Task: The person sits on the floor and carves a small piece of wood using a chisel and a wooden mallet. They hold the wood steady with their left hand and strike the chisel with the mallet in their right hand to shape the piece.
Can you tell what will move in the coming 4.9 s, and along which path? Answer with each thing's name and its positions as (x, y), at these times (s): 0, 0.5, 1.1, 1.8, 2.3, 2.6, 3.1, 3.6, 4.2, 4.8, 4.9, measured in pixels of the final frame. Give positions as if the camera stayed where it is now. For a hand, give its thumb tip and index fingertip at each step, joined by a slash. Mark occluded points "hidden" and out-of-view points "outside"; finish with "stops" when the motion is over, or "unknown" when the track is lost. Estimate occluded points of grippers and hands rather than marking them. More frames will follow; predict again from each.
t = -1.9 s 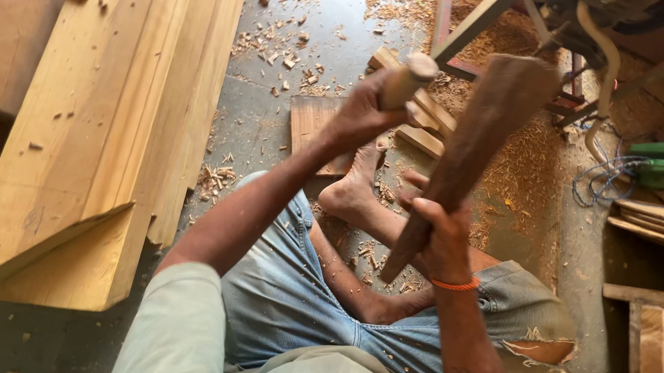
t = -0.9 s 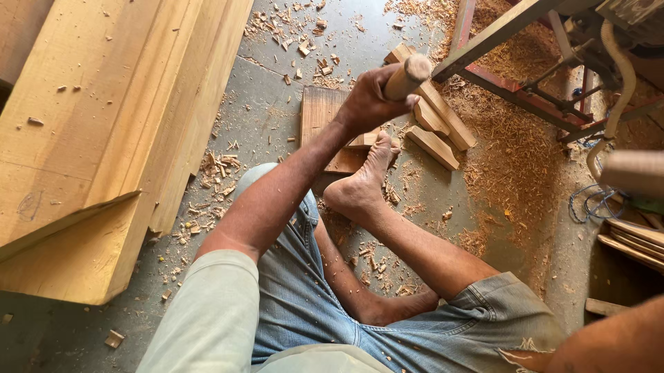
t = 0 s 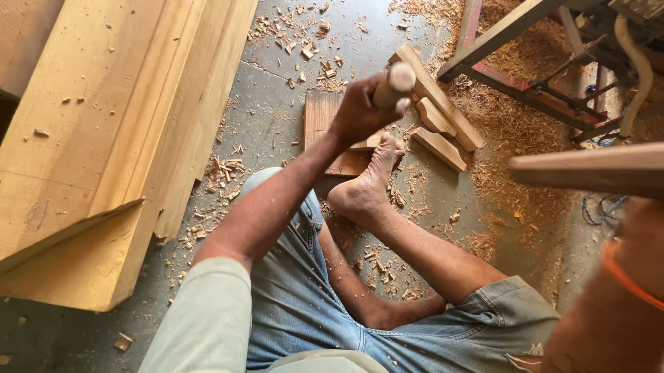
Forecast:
wooden-handled chisel: (386, 93) (371, 103) (340, 136) (395, 73) (398, 94) (366, 98) (332, 146) (329, 150) (405, 90) (406, 86) (397, 89)
dark wooden mallet: (612, 169) (449, 192) (457, 235) (571, 226) (617, 148) (440, 157) (456, 244) (446, 241) (461, 233) (654, 211) (622, 204)
left hand: (406, 96)/(403, 84) (380, 111)/(381, 103) (360, 146)/(360, 130) (421, 86)/(413, 76) (421, 100)/(417, 84) (389, 109)/(376, 101) (350, 140)/(352, 138) (348, 146)/(355, 139) (431, 101)/(425, 94) (425, 100)/(420, 92) (419, 101)/(415, 93)
right hand: (409, 151)/(432, 117) (419, 229)/(437, 212) (431, 246)/(442, 238) (490, 230)/(507, 220) (401, 169)/(423, 137) (426, 206)/(453, 168) (433, 253)/(439, 251) (420, 255)/(437, 244) (427, 249)/(444, 241) (359, 155)/(372, 145) (362, 158)/(368, 149)

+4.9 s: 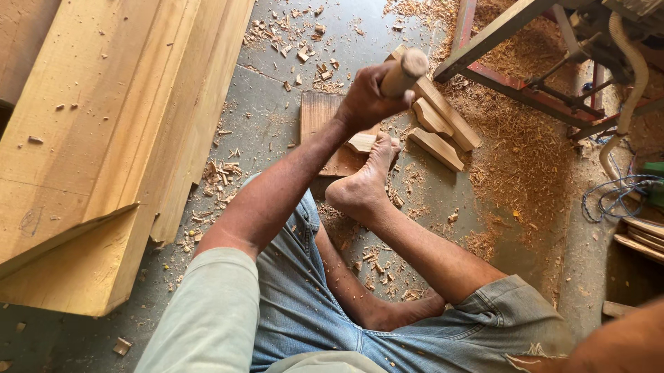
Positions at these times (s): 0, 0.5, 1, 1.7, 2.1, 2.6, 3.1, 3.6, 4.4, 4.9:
wooden-handled chisel: (393, 84) (396, 102) (439, 230) (440, 228) (438, 109) (394, 78) (394, 84) (398, 88) (322, 144) (387, 85)
dark wooden mallet: (630, 200) (484, 169) (457, 256) (461, 244) (523, 174) (591, 261) (629, 198) (623, 146) (475, 221) (471, 214)
small carved wood piece: (367, 143) (367, 155) (366, 163) (366, 151) (367, 147) (369, 142) stops
left hand: (416, 95)/(412, 87) (418, 118)/(411, 109) (374, 166)/(395, 161) (361, 151)/(361, 128) (452, 129)/(450, 117) (414, 89)/(402, 86) (413, 96)/(406, 88) (414, 95)/(410, 90) (344, 147)/(346, 141) (407, 102)/(397, 93)
right hand: (359, 155)/(365, 145) (440, 211)/(450, 171) (455, 257)/(431, 246) (451, 248)/(427, 231) (455, 231)/(476, 183) (589, 240)/(640, 227) (417, 146)/(439, 113) (398, 145)/(415, 105) (447, 232)/(460, 225) (439, 231)/(458, 224)

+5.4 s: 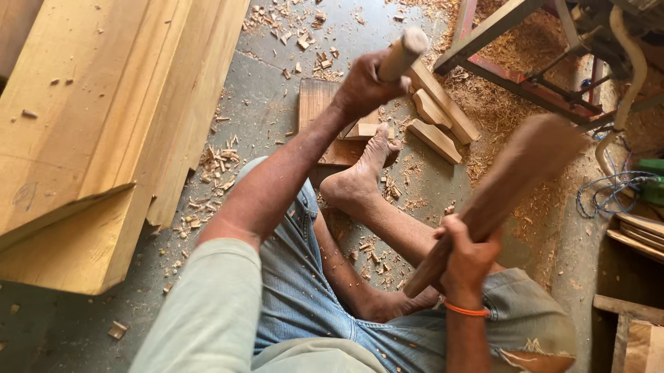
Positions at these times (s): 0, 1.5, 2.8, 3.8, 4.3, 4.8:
wooden-handled chisel: (390, 68) (314, 126) (349, 103) (389, 73) (389, 69) (367, 105)
dark wooden mallet: (493, 199) (459, 214) (467, 180) (450, 221) (605, 238) (458, 131)
left hand: (409, 84)/(403, 78) (338, 135)/(339, 126) (365, 104)/(359, 104) (413, 80)/(406, 63) (411, 82)/(405, 73) (388, 105)/(383, 86)
right hand: (453, 216)/(473, 207) (433, 228)/(440, 227) (427, 212)/(441, 208) (420, 239)/(435, 233) (406, 156)/(430, 132) (440, 183)/(462, 152)

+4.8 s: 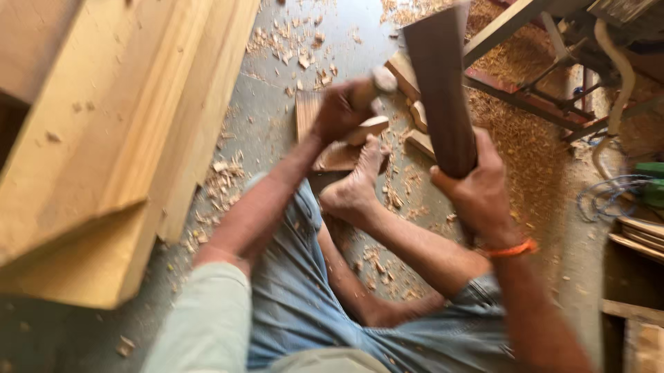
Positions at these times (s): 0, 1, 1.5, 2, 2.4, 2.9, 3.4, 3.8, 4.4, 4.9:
wooden-handled chisel: (360, 97) (448, 187) (481, 221) (461, 130) (438, 109) (463, 114) (455, 114) (442, 101) stops
dark wooden mallet: (448, 119) (466, 251) (401, 153) stops
small carved wood piece: (367, 130) (367, 130) (407, 144) (373, 100) (366, 78) (374, 76) (377, 78) (372, 79) stops
square brown wooden board: (332, 132) (329, 161) (353, 186) stops
left hand: (380, 96)/(374, 78) (323, 125)/(314, 109) (387, 175)/(375, 151) (361, 131)/(362, 129) (365, 122)/(365, 124) (363, 122)/(363, 125) (365, 120)/(366, 124) (367, 124)/(367, 127) stops
right hand: (432, 168)/(452, 138) (429, 252)/(444, 247) (461, 218)/(471, 219) (442, 127)/(440, 136) (418, 105)/(426, 109) (442, 105)/(439, 117) (432, 107)/(433, 115) (412, 102)/(418, 101) (419, 102)/(423, 101) (411, 102)/(416, 107)

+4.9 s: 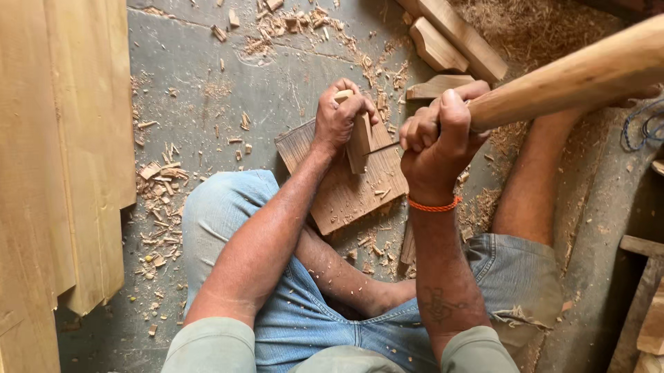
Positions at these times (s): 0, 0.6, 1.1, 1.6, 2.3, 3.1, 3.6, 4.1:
wooden-handled chisel: (482, 112) (477, 107) (432, 119) (439, 139) (468, 185) (455, 171) (491, 182) (454, 165)
small carved wood piece: (357, 136) (357, 135) (360, 137) (361, 144) (349, 146) (348, 145) (349, 140) (350, 148)
left hand: (356, 104)/(357, 105) (359, 104)/(359, 106) (366, 97)/(365, 99) (365, 101)/(364, 103) (352, 98)/(366, 95) (367, 95)/(371, 88) stops
right hand: (427, 105)/(433, 111) (428, 110)/(431, 112) (408, 120)/(412, 121) (400, 130)/(405, 135) (434, 176)/(439, 167) (420, 163)/(427, 158) (441, 170)/(449, 164) (427, 158)/(438, 153)

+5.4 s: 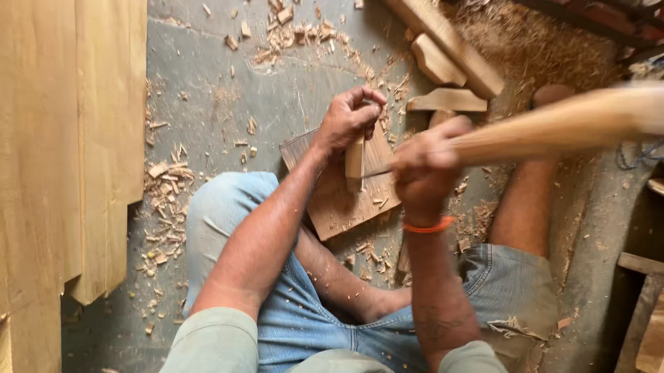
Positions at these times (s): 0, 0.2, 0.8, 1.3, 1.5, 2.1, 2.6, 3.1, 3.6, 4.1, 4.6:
wooden-handled chisel: (472, 147) (453, 160) (433, 181) (431, 199) (439, 206) (469, 213) (428, 193) (441, 199) (458, 188) (437, 173) (435, 156)
left hand: (378, 109)/(383, 104) (377, 107)/(382, 103) (384, 118)/(384, 110) (369, 178)/(377, 164) (376, 147)/(374, 124) (371, 110)/(369, 117) (373, 106)/(369, 118) (370, 108)/(367, 117) (372, 107)/(369, 118) (374, 106)/(370, 116) (379, 110)/(375, 120)
right hand: (426, 143)/(431, 146) (420, 137)/(429, 141) (403, 174)/(410, 180) (408, 203)/(410, 202) (412, 205)/(415, 204) (429, 194)/(437, 187) (401, 182)/(402, 183) (389, 178)/(396, 177) (407, 172)/(413, 169) (403, 162)/(409, 163) (401, 154)/(406, 165)

